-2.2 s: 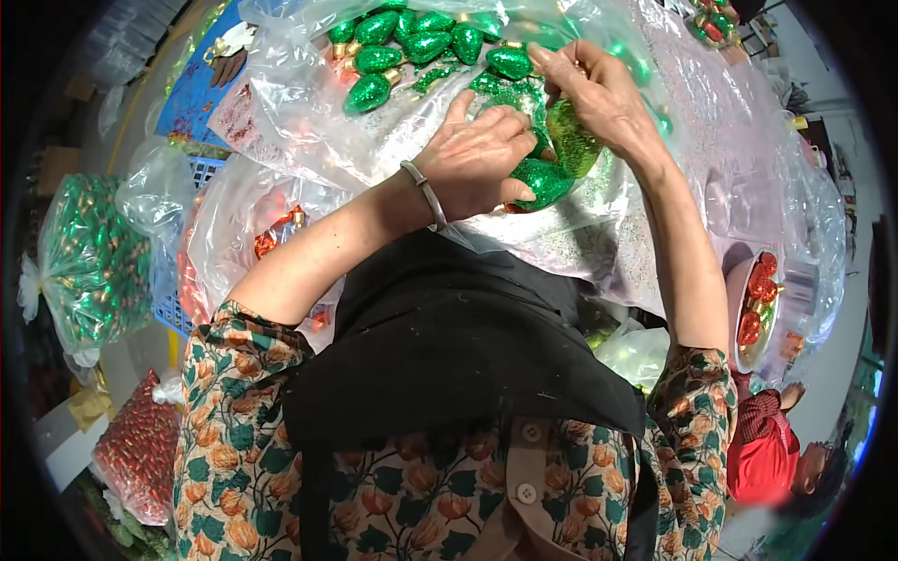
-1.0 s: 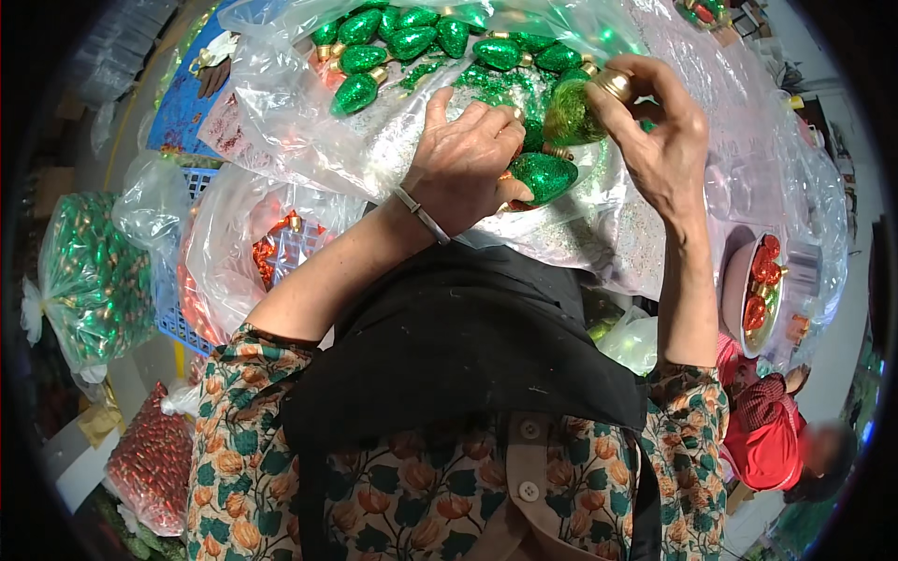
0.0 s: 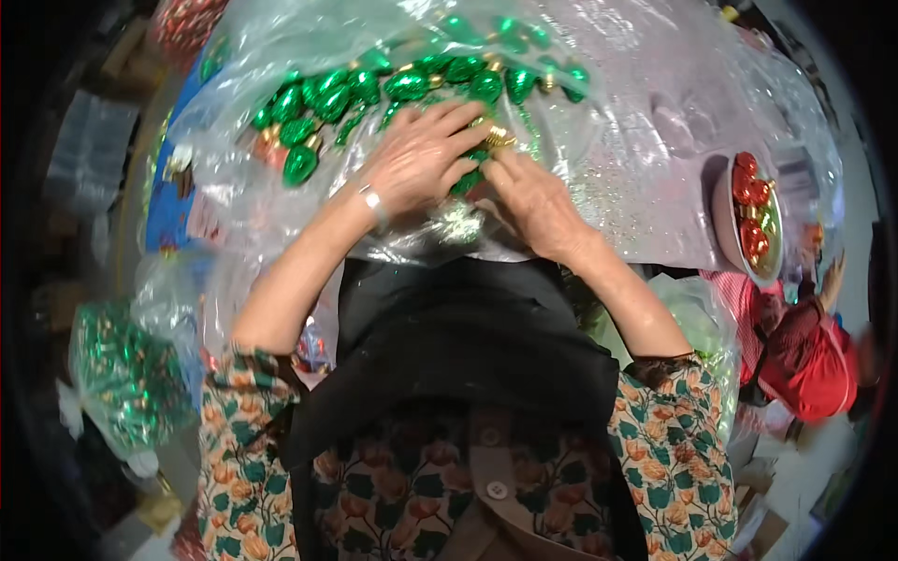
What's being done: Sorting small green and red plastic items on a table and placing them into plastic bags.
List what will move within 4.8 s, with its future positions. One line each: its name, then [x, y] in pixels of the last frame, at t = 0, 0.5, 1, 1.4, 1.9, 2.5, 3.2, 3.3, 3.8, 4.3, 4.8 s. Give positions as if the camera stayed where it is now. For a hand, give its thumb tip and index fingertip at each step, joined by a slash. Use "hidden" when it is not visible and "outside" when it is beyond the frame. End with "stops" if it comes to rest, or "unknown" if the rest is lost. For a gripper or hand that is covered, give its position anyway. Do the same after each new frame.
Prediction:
clear plastic tub filled with bulb ornaments: [463, 165] [457, 194] [528, 132] [630, 32] [619, 11] stops
lime glitter bulb ornament: [480, 137] [516, 115] [556, 94] [660, 15] outside hidden hidden hidden hidden hidden hidden
green glitter bulb ornament: [469, 174] [504, 156] [542, 138] [639, 18] [631, 9] hidden hidden hidden hidden hidden hidden
clear round plastic tub: hidden hidden hidden [761, 136] [709, 110] [477, 170] stops
large clear plastic bag of red bulbs: [302, 337] [302, 337] [302, 337] [302, 337] [302, 337] [296, 334] [302, 310] [291, 323] [261, 355] [263, 340] [265, 367]
left hand: [470, 163]/[489, 110] [455, 191]/[472, 156] [487, 105]/[505, 52] [402, 135]/[402, 120] [349, 215]/[348, 213] [278, 341]/[283, 345] [279, 288]/[271, 293] [252, 297]/[242, 301] [211, 279]/[209, 277] [246, 336]/[241, 327] [301, 404]/[285, 378]
right hand: [487, 198]/[494, 177] [483, 210]/[478, 202] [597, 173]/[597, 163] [649, 32]/[659, 30] [706, 108]/[727, 109] [538, 178]/[536, 172] [569, 137]/[562, 114] [560, 137]/[552, 115] [465, 170]/[451, 158] [284, 329]/[259, 353] [315, 302]/[317, 303]

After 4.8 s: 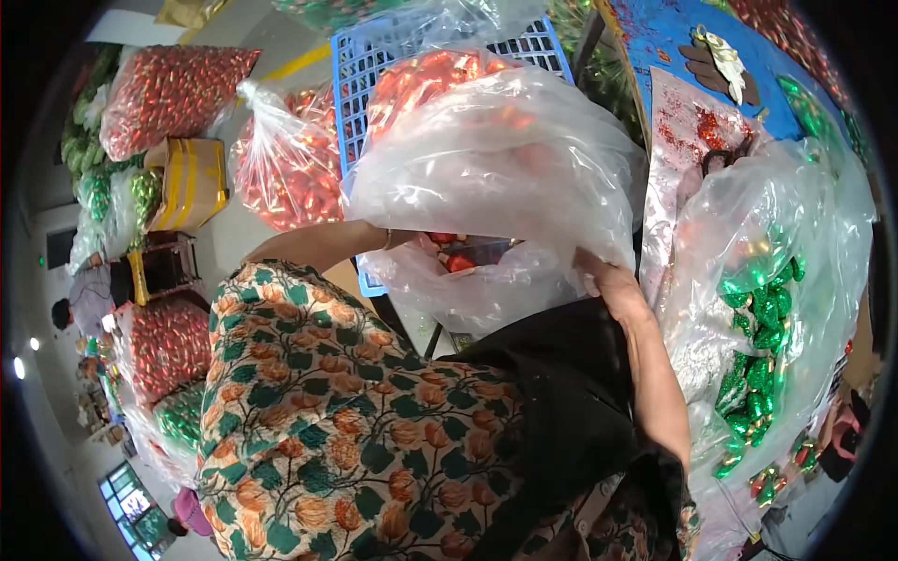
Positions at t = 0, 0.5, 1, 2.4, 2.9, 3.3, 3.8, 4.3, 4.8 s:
large clear plastic bag of red bulbs: [491, 203] [484, 292] [463, 242] [526, 191] [563, 225] stops
red glitter bulb ornament: hidden hidden hidden hidden hidden [698, 285] [742, 403] [715, 425] [697, 423]
green glitter bulb ornament: hidden hidden hidden hidden hidden [728, 445] outside [505, 523] outside
left hand: [424, 225]/[460, 206] [371, 255]/[404, 227] [370, 198]/[383, 163] [517, 207]/[519, 195] [468, 148]/[466, 148] [745, 359]/[751, 342] [720, 466]/[733, 454] [703, 482]/[720, 465] [693, 450]/[703, 451]
right hand: [581, 265]/[575, 261] [694, 344]/[688, 303] [665, 248]/[656, 222] [523, 323]/[503, 301] outside/[672, 545] [730, 453]/[739, 459] outside [528, 527]/[520, 519] outside

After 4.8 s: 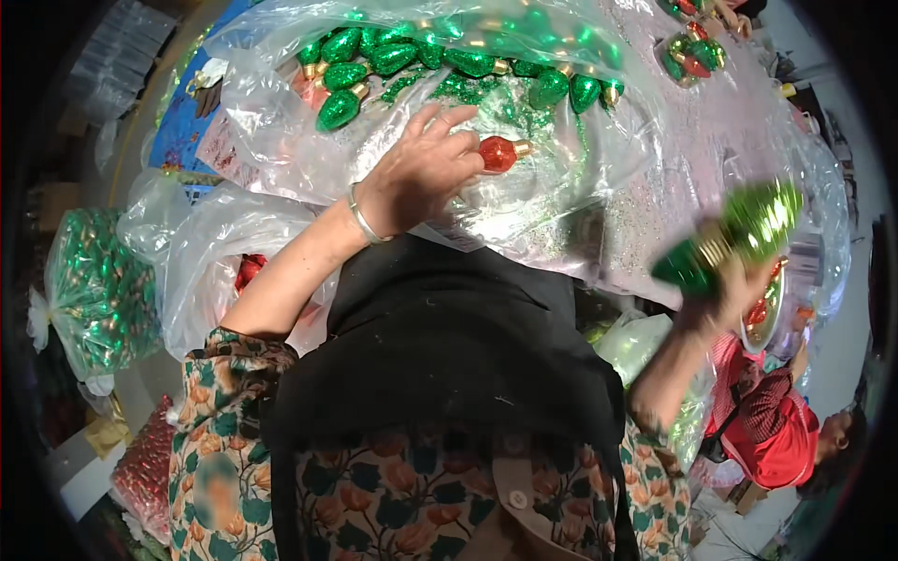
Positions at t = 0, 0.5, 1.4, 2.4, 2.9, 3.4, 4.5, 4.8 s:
clear round plastic tub: [484, 157] [475, 184] [471, 197] [489, 195] [447, 157] stops
red glitter bulb ornament: [498, 154] [461, 203] hidden [468, 195] [424, 166] stops
green glitter bulb ornament: [688, 264] [606, 213] [479, 157] [459, 142] [448, 135] stops
lime glitter bulb ornament: [759, 219] [500, 186] hidden [510, 212] [470, 165] stops
green glitter bulb ornament: hidden hidden hidden hidden hidden hidden [428, 193] [490, 210]
red glitter bulb ornament: hidden hidden hidden hidden hidden hidden [260, 295] [272, 180]
left hand: [467, 179]/[472, 164] [447, 195]/[457, 186] [439, 201]/[457, 200] [437, 186]/[460, 181] [385, 130]/[402, 118] [217, 246]/[220, 246] [271, 308]/[260, 300] [283, 206]/[252, 146]
right hand: [716, 248]/[761, 210] [566, 141]/[566, 106] [498, 217]/[487, 201] [491, 195]/[490, 181] [648, 385]/[650, 390] [645, 400]/[650, 408] [457, 220]/[470, 162] [499, 228]/[490, 184]

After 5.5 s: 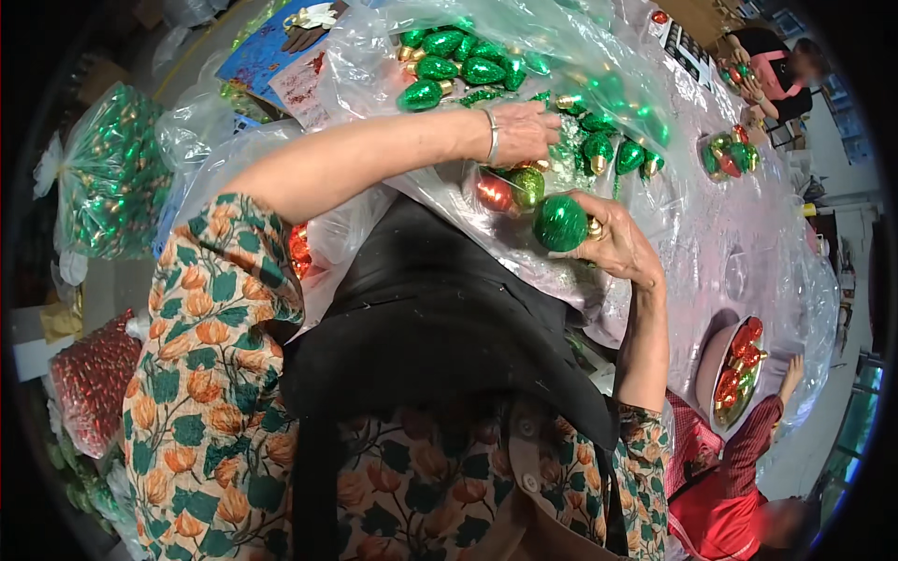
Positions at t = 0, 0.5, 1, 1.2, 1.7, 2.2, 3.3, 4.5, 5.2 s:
clear round plastic tub: [511, 180] [506, 179] [518, 179] [518, 177] [522, 176] [526, 176] [530, 165] hidden [528, 203]
red glitter bulb ornament: [492, 191] [493, 191] [512, 194] [513, 191] [522, 193] [529, 188] [529, 178] hidden hidden
lime glitter bulb ornament: [526, 187] [527, 178] [535, 172] [534, 169] [541, 169] hidden hidden hidden hidden
green glitter bulb ornament: [561, 223] [569, 148] [576, 137] [572, 133] [557, 142] [549, 149] hidden hidden hidden
red glitter bulb ornament: [473, 139] [521, 154] [521, 154] [522, 151] [526, 150] hidden hidden hidden hidden
lime glitter bulb ornament: hidden [584, 229] [615, 208] [615, 204] [620, 188] hidden [563, 126] [508, 188] [536, 209]
left hand: [518, 165]/[535, 159] [542, 123]/[548, 114] [519, 147]/[527, 124] [521, 138]/[531, 107] [525, 127]/[535, 97] [529, 117]/[538, 107] [524, 119]/[531, 115] unknown
right hand: [561, 248]/[559, 215] [555, 186]/[552, 177] [573, 174]/[594, 165] [570, 169]/[593, 162] [570, 163]/[586, 157] [569, 165]/[568, 155] [585, 62]/[568, 92] [545, 193]/[552, 181] [523, 186]/[535, 171]

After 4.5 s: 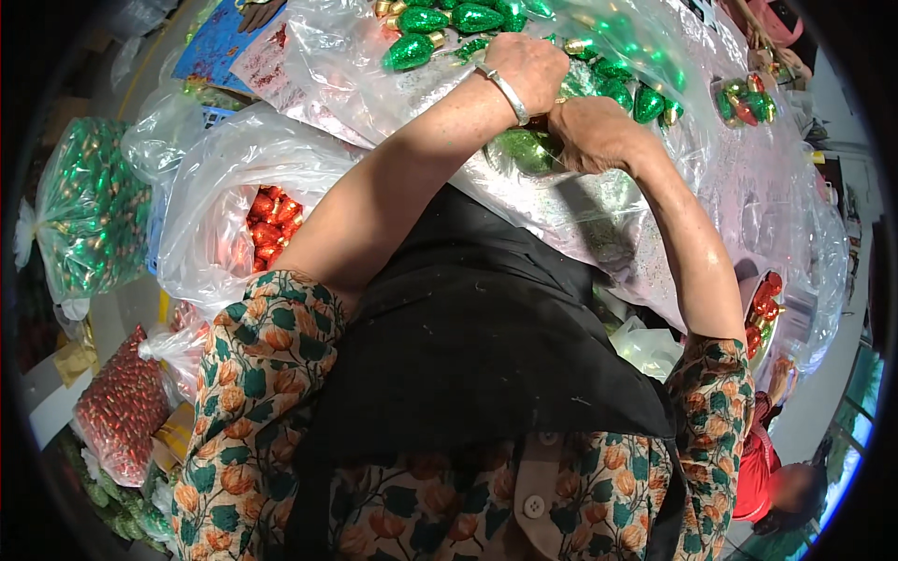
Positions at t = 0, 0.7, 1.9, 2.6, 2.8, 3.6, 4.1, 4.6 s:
clear round plastic tub: hidden [546, 162] [529, 144] [512, 129] [515, 116] stops
lime glitter bulb ornament: [525, 149] [562, 173] [520, 162] [488, 134] [489, 117] stops
lime glitter bulb ornament: hidden hidden hidden hidden hidden hidden [595, 130] [588, 148]
red glitter bulb ornament: hidden hidden hidden hidden hidden [294, 230] [265, 190] [546, 110]
green glitter bulb ornament: hidden hidden [610, 100] [610, 100] [610, 100] [595, 77] [599, 72] [621, 90]
right hand: [567, 152]/[574, 137] [545, 148]/[556, 129] [620, 327]/[624, 319] [624, 394]/[609, 394] [662, 371]/[654, 365] [592, 108]/[614, 88] [590, 101]/[608, 108] [601, 105]/[599, 119]

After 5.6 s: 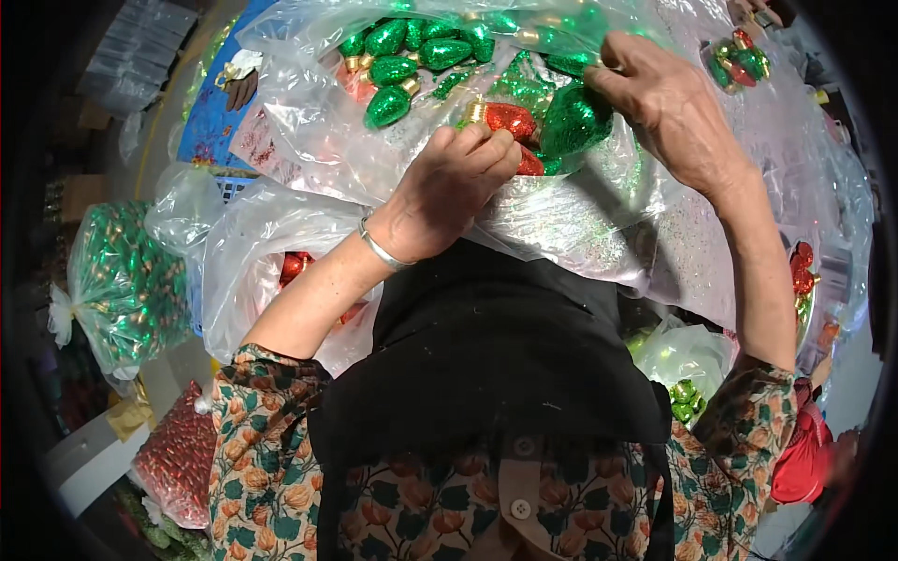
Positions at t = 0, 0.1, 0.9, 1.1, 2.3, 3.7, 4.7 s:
clear round plastic tub: [511, 151] [515, 153] [513, 161] [511, 165] [513, 146] [513, 126] [509, 123]
green glitter bulb ornament: [550, 163] [550, 163] [553, 165] [554, 172] hidden [551, 136] [543, 141]
red glitter bulb ornament: [525, 163] [530, 163] [537, 171] [534, 178] hidden [535, 142] hidden
lime glitter bulb ornament: hidden hidden hidden hidden [629, 109] [521, 75] [526, 94]
red glitter bulb ornament: [507, 121] [513, 121] [504, 135] [502, 138] [513, 141] [503, 128] [499, 128]
green glitter bulb ornament: [575, 119] [574, 136] [468, 123] [468, 108] [458, 96] [451, 92] [438, 96]
left hand: [488, 182]/[515, 154] [495, 185]/[520, 157] [498, 193]/[516, 164] [497, 204]/[514, 174] [512, 183]/[523, 148] [491, 157]/[510, 122] [495, 155]/[513, 117]
right hand: [623, 94]/[613, 74] [605, 97]/[590, 84] [562, 121]/[568, 91] [560, 124]/[568, 98] [533, 97]/[524, 82] [517, 49]/[531, 22] [548, 103]/[563, 85]

